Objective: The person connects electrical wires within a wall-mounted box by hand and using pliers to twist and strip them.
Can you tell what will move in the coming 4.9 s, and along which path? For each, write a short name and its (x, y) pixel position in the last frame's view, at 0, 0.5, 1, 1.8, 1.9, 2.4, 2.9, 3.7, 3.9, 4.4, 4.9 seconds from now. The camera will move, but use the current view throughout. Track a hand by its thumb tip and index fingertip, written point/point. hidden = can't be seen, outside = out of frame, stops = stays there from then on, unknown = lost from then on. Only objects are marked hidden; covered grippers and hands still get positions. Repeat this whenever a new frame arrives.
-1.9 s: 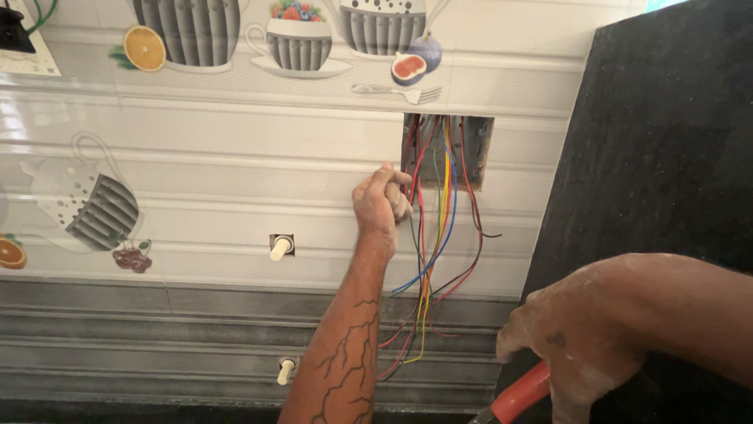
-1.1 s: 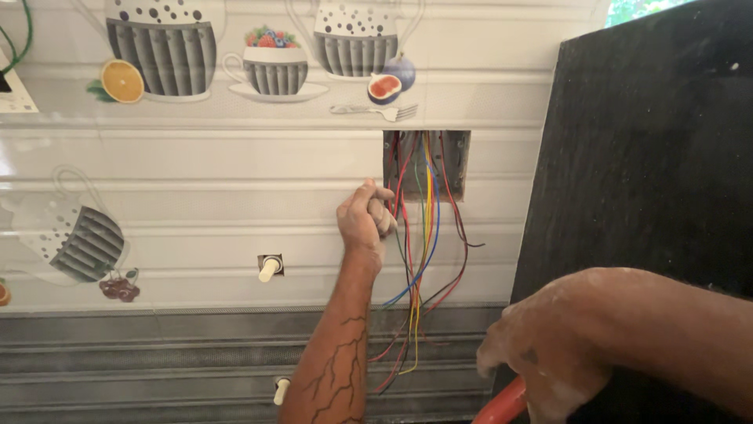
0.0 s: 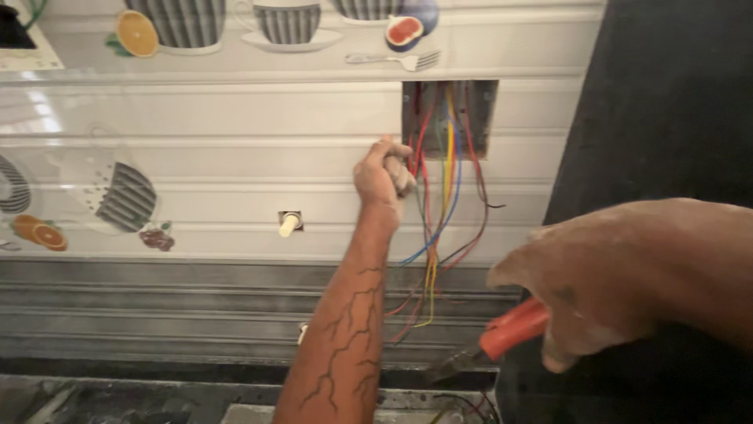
orange-handled pliers: (491, 342) (481, 344) (481, 357) (495, 346) (492, 347) (486, 347) (477, 345) (491, 324) (498, 322) (468, 371) (464, 372)
right hand: (566, 368)/(538, 303) (561, 375)/(531, 299) (565, 396)/(505, 299) (576, 396)/(521, 290) (570, 395)/(519, 290) (561, 399)/(517, 296) (552, 397)/(511, 299) (542, 349)/(495, 266) (552, 344)/(496, 250) (516, 388)/(467, 299) (516, 389)/(468, 316)

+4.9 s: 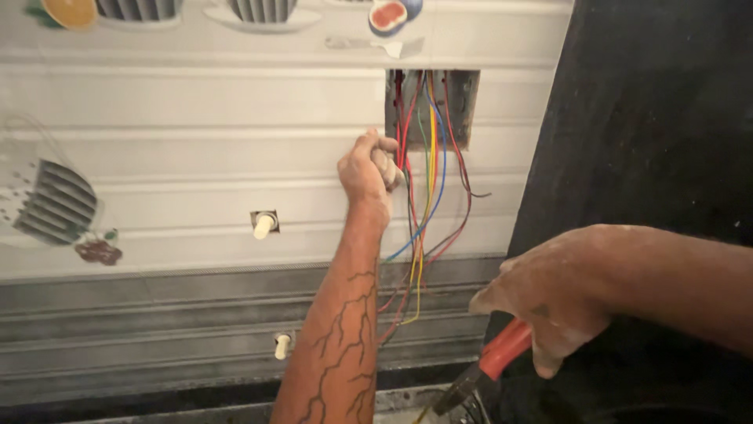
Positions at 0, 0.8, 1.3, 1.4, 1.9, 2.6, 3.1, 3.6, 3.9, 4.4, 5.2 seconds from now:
orange-handled pliers: (492, 363) (505, 361) outside (501, 400) (483, 234) (500, 228) (484, 222) (474, 225) (475, 233) (471, 222) (464, 218)
pair of red electrical wires: (401, 160) (406, 175) (421, 184) (420, 185) (420, 184) (451, 145) (445, 159) (439, 152) (448, 166) (444, 168) (433, 180)
left hand: (370, 129)/(389, 146) (380, 152)/(386, 136) (410, 194)/(419, 187) (401, 194)/(413, 188) (417, 189)/(418, 176) (445, 150)/(448, 142) (445, 171)/(431, 167) (450, 163)/(423, 158) (457, 172)/(441, 155) (448, 176)/(439, 176) (459, 200)/(440, 181)
right hand: (555, 372)/(482, 305) (579, 384)/(506, 315) (593, 416)/(534, 364) (590, 377)/(545, 345) (528, 264)/(512, 259) (493, 252)/(478, 274) (468, 244)/(463, 246) (463, 247)/(458, 246) (469, 256)/(469, 252) (458, 241)/(448, 259) (454, 239)/(457, 249)

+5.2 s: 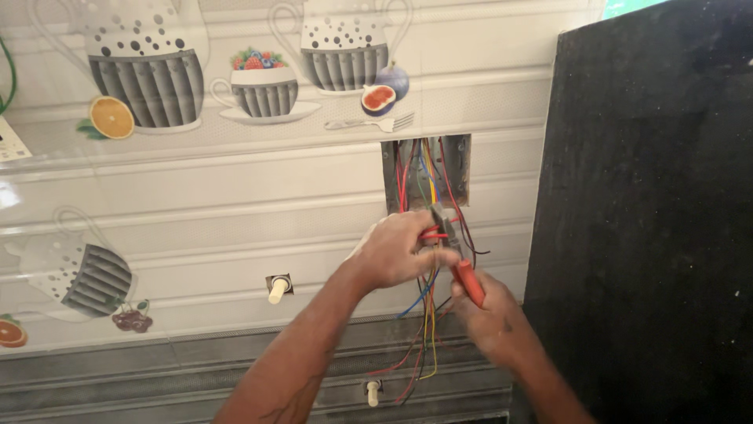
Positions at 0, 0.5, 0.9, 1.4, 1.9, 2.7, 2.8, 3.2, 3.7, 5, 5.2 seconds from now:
orange-handled pliers: (462, 269) (450, 257) (453, 262) (478, 279) (475, 287) (458, 265) (461, 267) (460, 262) (460, 259) outside outside
pair of red electrical wires: (428, 234) (415, 226) (405, 210) (411, 219) (415, 228) (435, 224) (440, 222) (426, 229) (407, 205) (423, 225) (415, 221)
left hand: (450, 256)/(434, 236) (431, 232)/(419, 240) (444, 212)/(416, 235) (410, 226)/(413, 201) (392, 224)/(406, 215) (429, 230)/(433, 226) (440, 232)/(433, 230) (454, 257)/(422, 237) (444, 220)/(425, 226) (421, 212)/(428, 211) (405, 211)/(413, 211)
right hand: (454, 290)/(458, 299) (447, 284)/(463, 304) (453, 273)/(435, 285) (470, 294)/(450, 316) (466, 308)/(454, 329) (453, 283)/(460, 295) (453, 281)/(464, 295) (453, 280)/(458, 285) (450, 263)/(436, 280) (445, 328)/(448, 332) (437, 249)/(432, 250)

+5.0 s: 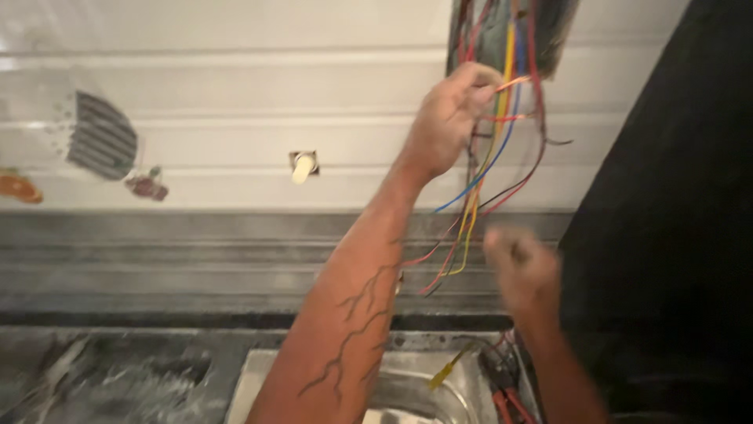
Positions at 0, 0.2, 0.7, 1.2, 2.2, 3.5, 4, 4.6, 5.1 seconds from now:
pair of red electrical wires: (491, 106) (480, 99) (479, 70) (476, 60) (485, 78) (476, 95) (480, 80) (477, 71) (482, 69)
left hand: (491, 86)/(499, 87) (469, 84)/(479, 85) (462, 75)/(469, 79) (467, 63)/(474, 69) (482, 79)/(479, 82) (468, 86)/(469, 89) (477, 70)/(474, 75) (458, 68)/(461, 65) (469, 60)/(469, 69)
right hand: (493, 239)/(494, 243) (507, 139)/(497, 142) (528, 58)/(523, 54) (486, 72)/(480, 62) (502, 68)/(489, 91) (493, 112)/(486, 92) (494, 80)/(487, 90) (494, 75)/(491, 73) (494, 78)/(496, 51)

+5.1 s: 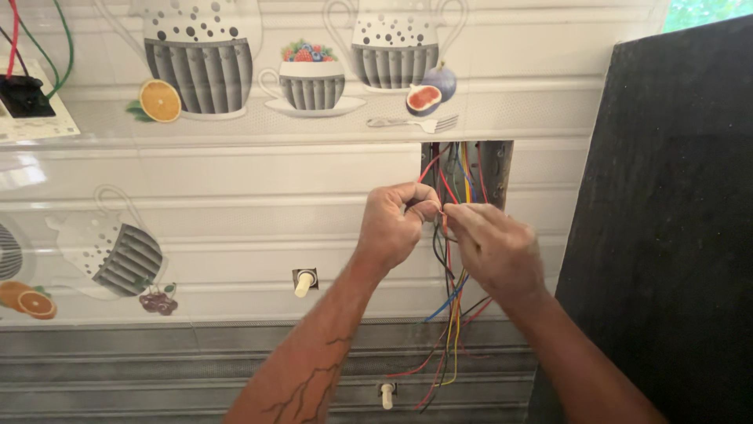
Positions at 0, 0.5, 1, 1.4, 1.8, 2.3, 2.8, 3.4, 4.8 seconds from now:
pair of red electrical wires: (444, 214) (436, 206) (450, 220) (448, 228) (448, 221) (454, 227) (463, 224) (463, 224) (469, 201)
left hand: (436, 207)/(436, 213) (430, 206)/(432, 206) (440, 217)/(440, 218) (438, 218)/(440, 219) (444, 215)/(445, 223) (427, 237)/(447, 227) (459, 225)/(451, 232) (461, 232)/(448, 238) (463, 204)/(466, 212)
right hand: (451, 222)/(451, 207) (441, 203)/(442, 220) (463, 223)/(462, 223) (453, 244)/(456, 223) (451, 225)/(452, 217) (466, 231)/(457, 222) (473, 225)/(465, 217) (470, 230)/(465, 224) (476, 203)/(472, 201)

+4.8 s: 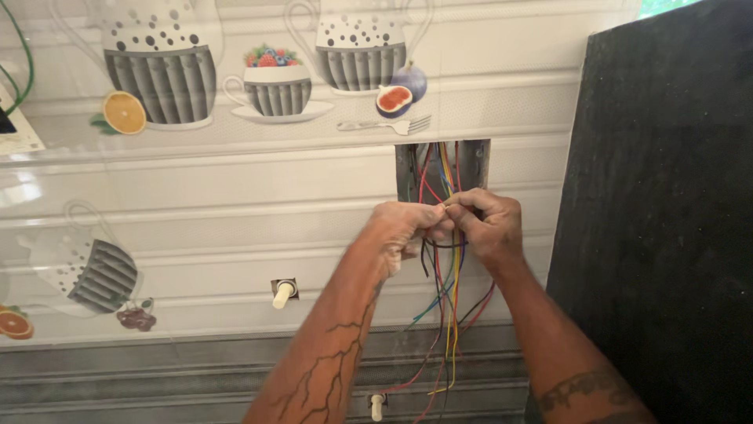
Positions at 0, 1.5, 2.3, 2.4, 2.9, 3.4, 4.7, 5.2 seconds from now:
pair of red electrical wires: (445, 206) (433, 221) (435, 218) (437, 218) (440, 214) (440, 210) (422, 228) (434, 237)
left hand: (438, 209)/(443, 217) (431, 225)/(422, 234) (431, 219)/(420, 236) (435, 213)/(421, 233) (440, 215)/(433, 228) (439, 224)/(428, 229) (411, 235)/(407, 236) (430, 245)/(422, 247)
right hand: (452, 207)/(447, 205) (442, 220)/(439, 217) (445, 217)/(441, 214) (447, 216)/(443, 214) (447, 212)/(443, 211) (444, 215)/(441, 210) (494, 388)/(494, 379) outside

